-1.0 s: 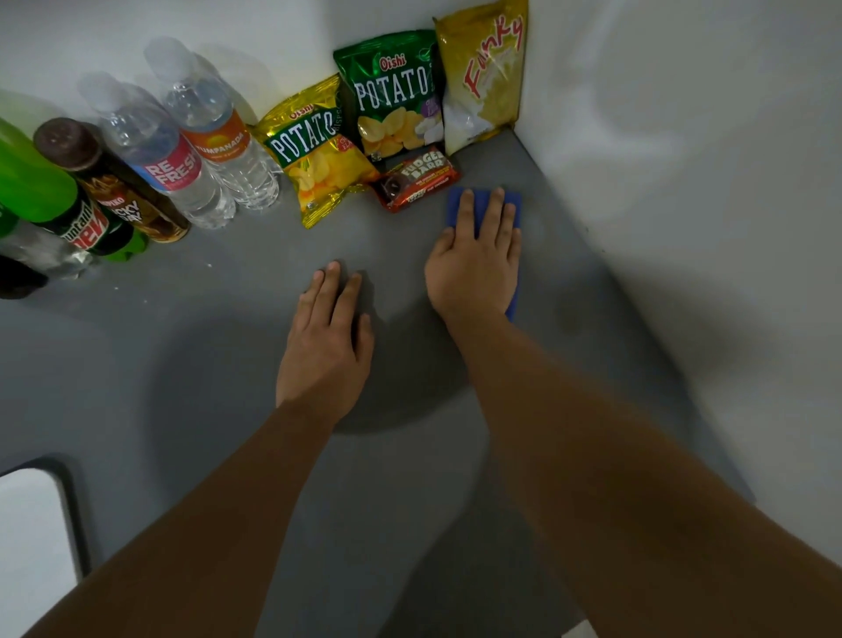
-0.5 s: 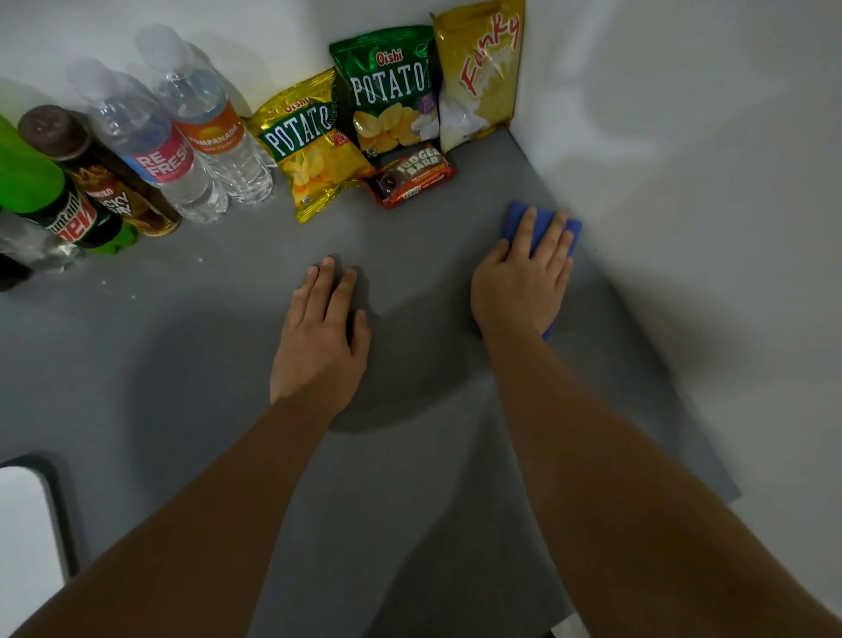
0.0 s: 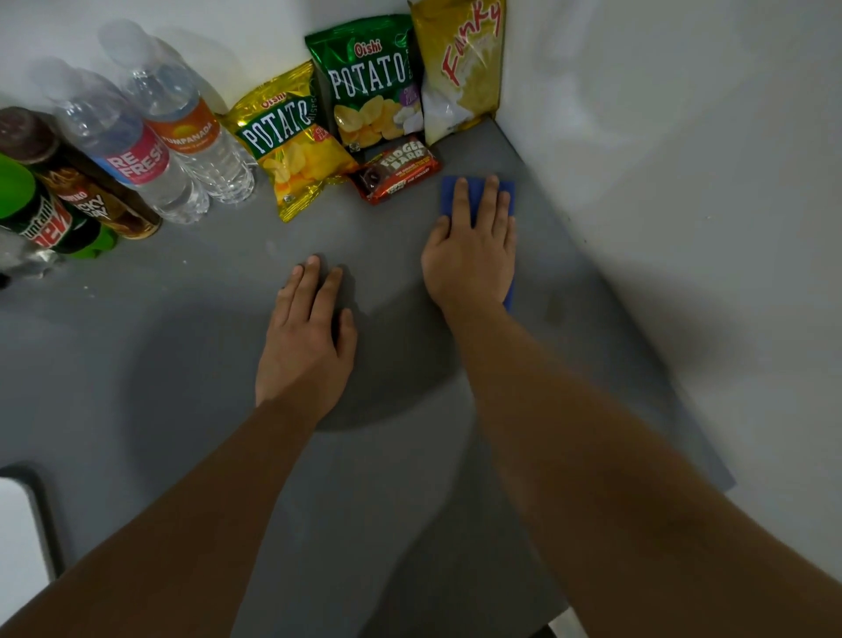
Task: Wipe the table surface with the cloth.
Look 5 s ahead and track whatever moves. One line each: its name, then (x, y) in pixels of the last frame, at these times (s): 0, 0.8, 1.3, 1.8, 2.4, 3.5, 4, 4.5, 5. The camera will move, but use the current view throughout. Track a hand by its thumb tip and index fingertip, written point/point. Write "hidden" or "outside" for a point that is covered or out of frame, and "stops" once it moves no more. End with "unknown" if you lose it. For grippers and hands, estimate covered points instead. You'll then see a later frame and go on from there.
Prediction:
blue folded cloth: (478, 230) (499, 338) (547, 306) (502, 380) (602, 367) (610, 451) (585, 410) (593, 504) (650, 437)
left hand: (340, 309)/(327, 268) (342, 309)/(330, 269) (342, 308)/(329, 267) (344, 308)/(329, 267) (342, 309)/(329, 267) (344, 309)/(331, 268) (355, 360)/(344, 321) (335, 418)/(322, 381) (344, 433)/(336, 401)
right hand: (447, 219)/(472, 180) (467, 324)/(496, 282) (523, 299)/(542, 260) (469, 367)/(494, 323) (572, 358)/(598, 317) (578, 438)/(604, 389) (553, 406)/(560, 356) (557, 498)/(576, 440) (620, 434)/(631, 384)

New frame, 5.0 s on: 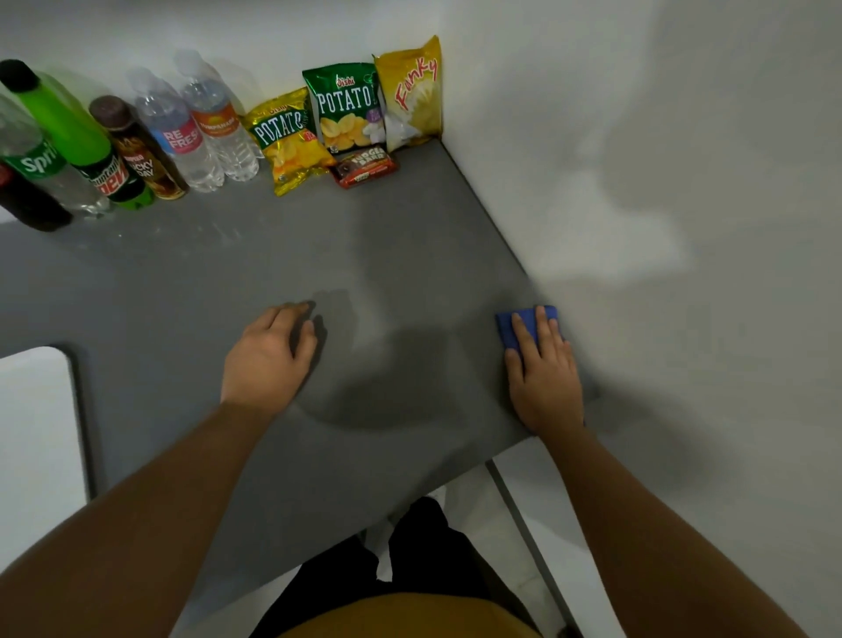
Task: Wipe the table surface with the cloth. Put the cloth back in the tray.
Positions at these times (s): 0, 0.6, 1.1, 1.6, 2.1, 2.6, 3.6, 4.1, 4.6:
blue folded cloth: (535, 355) (389, 405) (427, 368) (340, 457) (333, 411) (268, 506) (319, 439) (322, 438) (317, 451)
left hand: (305, 325)/(302, 307) (285, 321)/(282, 325) (262, 329)/(260, 336) (226, 347)/(221, 369) (208, 357)/(198, 386) (184, 375)/(180, 405) (203, 398)/(206, 414) (247, 426)/(253, 424) (321, 463)/(302, 459)
right hand: (514, 353)/(523, 318) (356, 409)/(356, 365) (398, 363)/(407, 325) (307, 464)/(312, 413) (303, 409)/(312, 365) (234, 524)/(230, 468) (317, 392)/(335, 360) (324, 394)/(347, 368) (314, 407)/(330, 404)

